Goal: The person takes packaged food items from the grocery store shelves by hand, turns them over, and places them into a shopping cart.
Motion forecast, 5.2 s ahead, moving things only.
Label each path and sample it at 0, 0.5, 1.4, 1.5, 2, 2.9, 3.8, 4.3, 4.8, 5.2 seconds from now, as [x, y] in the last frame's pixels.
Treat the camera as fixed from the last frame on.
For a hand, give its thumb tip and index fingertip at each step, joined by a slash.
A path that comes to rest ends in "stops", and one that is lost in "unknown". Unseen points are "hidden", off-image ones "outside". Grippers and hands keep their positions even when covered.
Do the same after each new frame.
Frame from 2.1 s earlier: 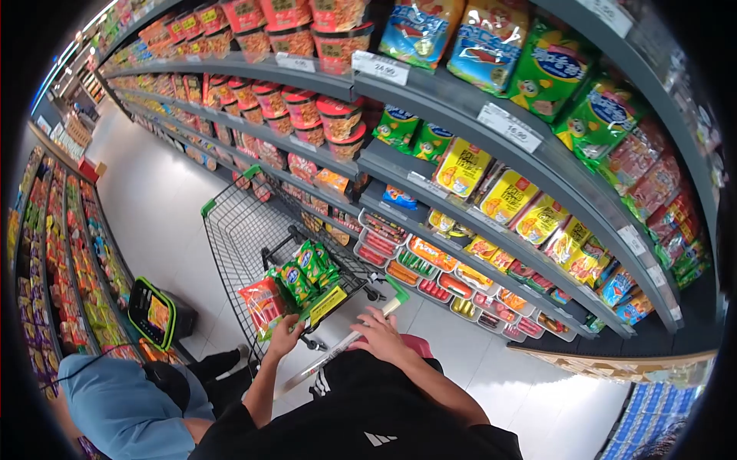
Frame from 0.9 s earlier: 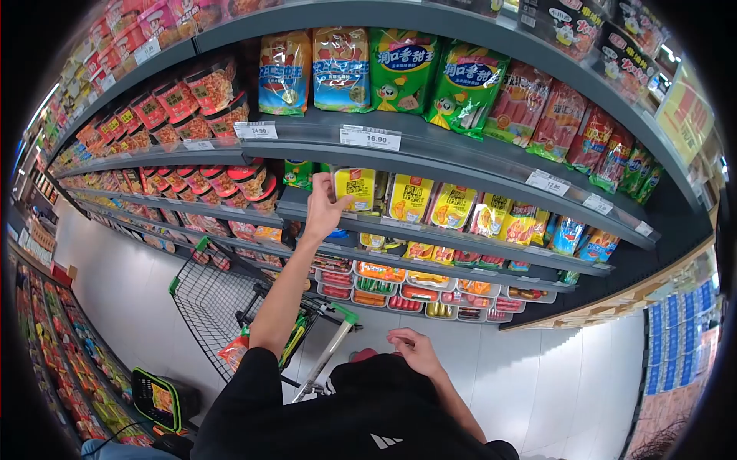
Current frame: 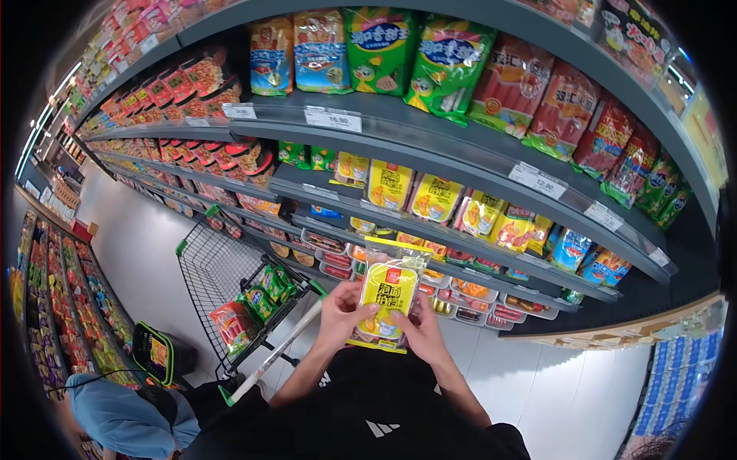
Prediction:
yellow and clear sausage pack: [388, 294] [450, 308] [460, 337] [461, 336] [474, 335] [409, 311] [242, 295] [259, 307] [254, 304] [254, 304]
left hand: [374, 306]/[366, 285] [439, 339]/[422, 296] [435, 346]/[456, 346] [436, 347]/[456, 346] [469, 366]/[465, 321] [406, 327]/[397, 301] [245, 296]/[243, 296] [263, 312]/[255, 312] [265, 261]/[263, 254] [364, 193]/[355, 172]
right hand: [397, 313]/[403, 291] [449, 329]/[462, 310] [474, 362]/[478, 345] [474, 363]/[477, 344] [468, 353]/[479, 333] [415, 326]/[418, 302] [280, 338]/[285, 319] [283, 337]/[289, 317] [287, 332]/[289, 317] [322, 324]/[322, 314]

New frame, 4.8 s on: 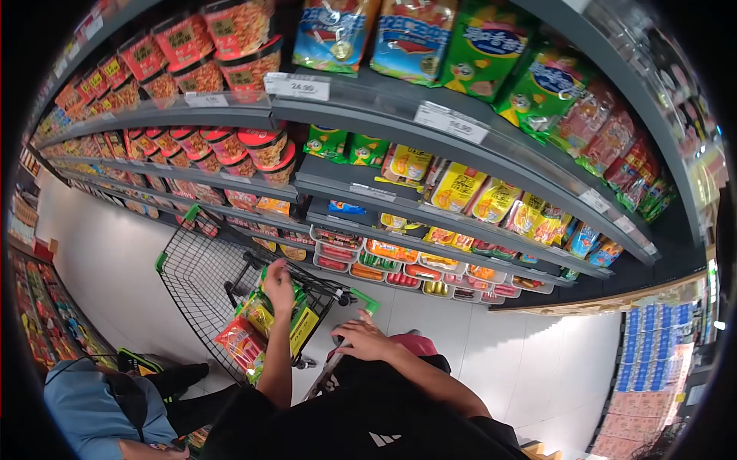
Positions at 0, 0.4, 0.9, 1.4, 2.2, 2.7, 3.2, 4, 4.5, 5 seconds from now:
yellow and clear sausage pack: [457, 187] [457, 187] [452, 190] [472, 276] [473, 296] [465, 300] [475, 304] [539, 310] [549, 308] [535, 298]
left hand: [285, 272]/[282, 263] [443, 200]/[434, 176] [452, 205]/[440, 179] [470, 294]/[454, 266] [465, 314]/[440, 283] [447, 305]/[463, 295] [450, 304]/[476, 297] [522, 330]/[524, 288] [537, 318]/[534, 300] [517, 313]/[508, 289]
right hand: [339, 352]/[334, 334] [389, 338]/[384, 326] [455, 327]/[452, 320] [485, 312]/[481, 292] [475, 315]/[479, 300] [486, 322]/[495, 299] [483, 334]/[501, 302] [527, 327]/[530, 313] [543, 324]/[542, 310] [531, 314]/[531, 299]

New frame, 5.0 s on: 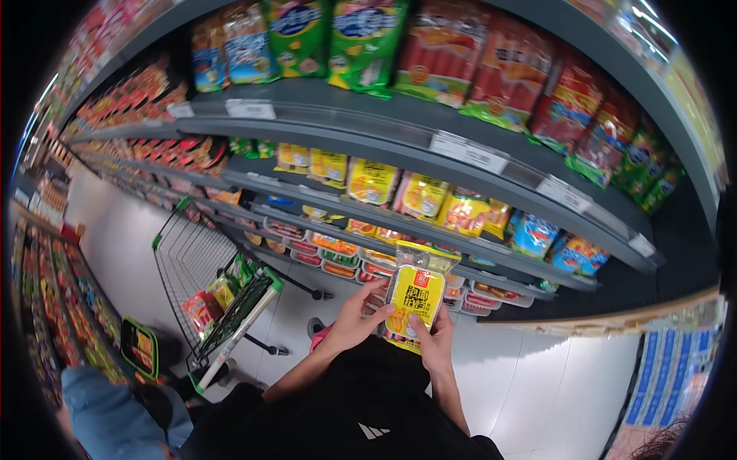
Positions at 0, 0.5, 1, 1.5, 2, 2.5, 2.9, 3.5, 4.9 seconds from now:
yellow and clear sausage pack: [416, 297] [312, 295] [232, 288] [222, 292] stops
yellow and clear sausage pack: [372, 182] [372, 182] [372, 182] [372, 182] [372, 182] [372, 182] [372, 182] [371, 185] [320, 273]
left hand: [390, 311]/[386, 280] [293, 307]/[316, 293] [197, 290]/[225, 282] [221, 290]/[210, 297] [230, 289]/[219, 286] [279, 211]/[281, 197] [364, 183]/[347, 155] [359, 197]/[343, 175] [296, 310]/[303, 293]
right hand: [412, 316]/[420, 299] [316, 321]/[309, 301] [248, 308]/[247, 297] [244, 305]/[247, 295] [244, 305]/[249, 295] [267, 300]/[272, 287] [323, 306]/[326, 291] [348, 302]/[347, 289] [307, 306]/[322, 290]

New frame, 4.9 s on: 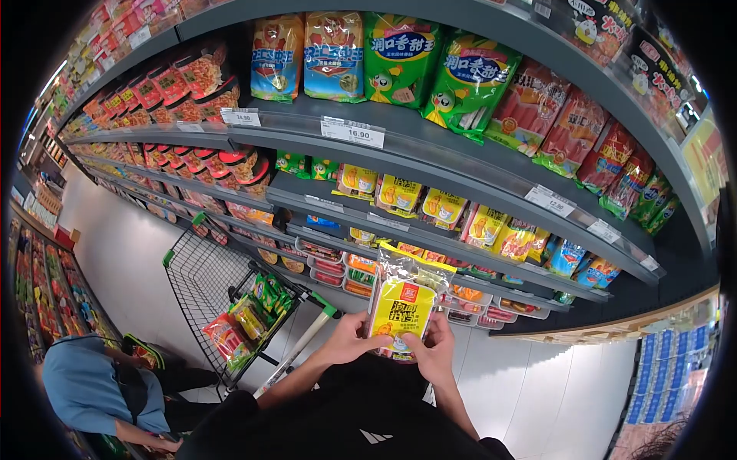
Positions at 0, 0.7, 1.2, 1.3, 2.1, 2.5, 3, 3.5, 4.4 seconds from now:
yellow and clear sausage pack: [405, 302] [432, 306] [445, 320] [445, 320] [390, 306] [347, 304] [249, 295] [267, 299] [270, 296]
left hand: [389, 340]/[390, 323] [404, 359]/[413, 322] [401, 347]/[412, 318] [401, 346]/[411, 317] [369, 324]/[370, 301] [325, 322]/[326, 302] [248, 299]/[245, 300] [272, 308]/[267, 309] [390, 258]/[396, 250]
right hand: [403, 335]/[415, 319] [433, 319]/[437, 298] [476, 330]/[432, 309] [475, 330]/[430, 309] [396, 329]/[409, 310] [351, 325]/[364, 304] [305, 346]/[309, 325] [319, 353]/[325, 337] [358, 352]/[363, 335]

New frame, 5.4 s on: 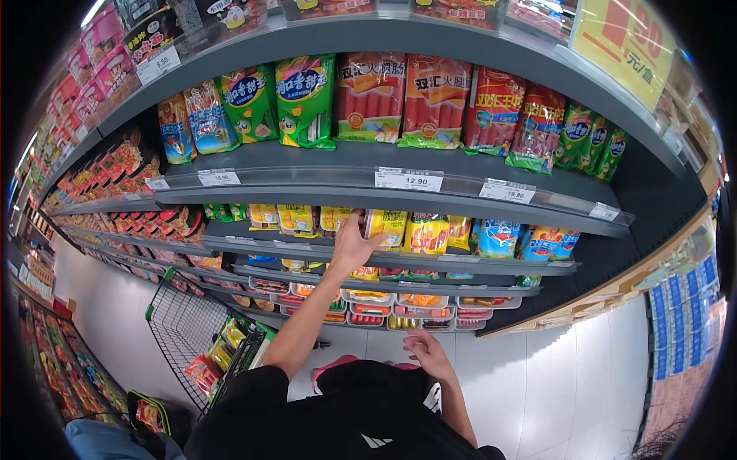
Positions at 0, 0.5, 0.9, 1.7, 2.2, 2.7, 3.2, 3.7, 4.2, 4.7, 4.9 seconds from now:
yellow and clear sausage pack: [386, 228] [382, 231] [364, 253] [429, 313] [437, 316] [409, 316] [398, 316] [373, 318] [346, 326] [294, 329] [270, 335]
left hand: [381, 236]/[365, 215] [379, 245]/[365, 226] [361, 263]/[355, 241] [418, 337]/[413, 312] [423, 341]/[414, 294] [383, 315]/[424, 311] [367, 312]/[417, 304] [356, 331]/[376, 312] [320, 336]/[316, 302] [272, 339]/[279, 319] [255, 345]/[262, 333]
right hand: [410, 345]/[409, 334] [409, 334]/[405, 321] [419, 311]/[411, 303] [430, 333]/[439, 312] [437, 335]/[446, 317] [421, 344]/[426, 330] [413, 346]/[417, 333] [380, 350]/[390, 324] [344, 338]/[350, 323] [288, 343]/[296, 331] [262, 347]/[272, 332]

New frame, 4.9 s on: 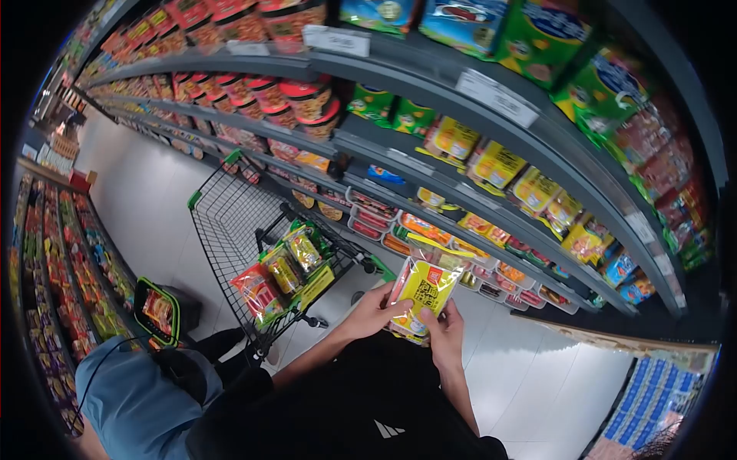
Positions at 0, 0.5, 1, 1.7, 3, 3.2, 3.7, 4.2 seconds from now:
yellow and clear sausage pack: [424, 293] [296, 245] [301, 257] stops
yellow chicken sausage bag with red label: [587, 240] [587, 240] [587, 240] [587, 240] [592, 243] [605, 254] [564, 301] [545, 322]
left hand: [407, 305]/[410, 287] [296, 249]/[296, 253] [306, 269]/[296, 266] [358, 275]/[360, 265] [434, 322]/[426, 313] [446, 328]/[437, 314] [546, 326]/[543, 299] [544, 334]/[545, 324]
right hand: [421, 311]/[430, 291] [366, 319]/[376, 293] [376, 327]/[389, 308] [445, 305]/[452, 289] [588, 239]/[613, 230] [605, 251]/[626, 238] [559, 335]/[594, 305] [553, 346]/[557, 327]

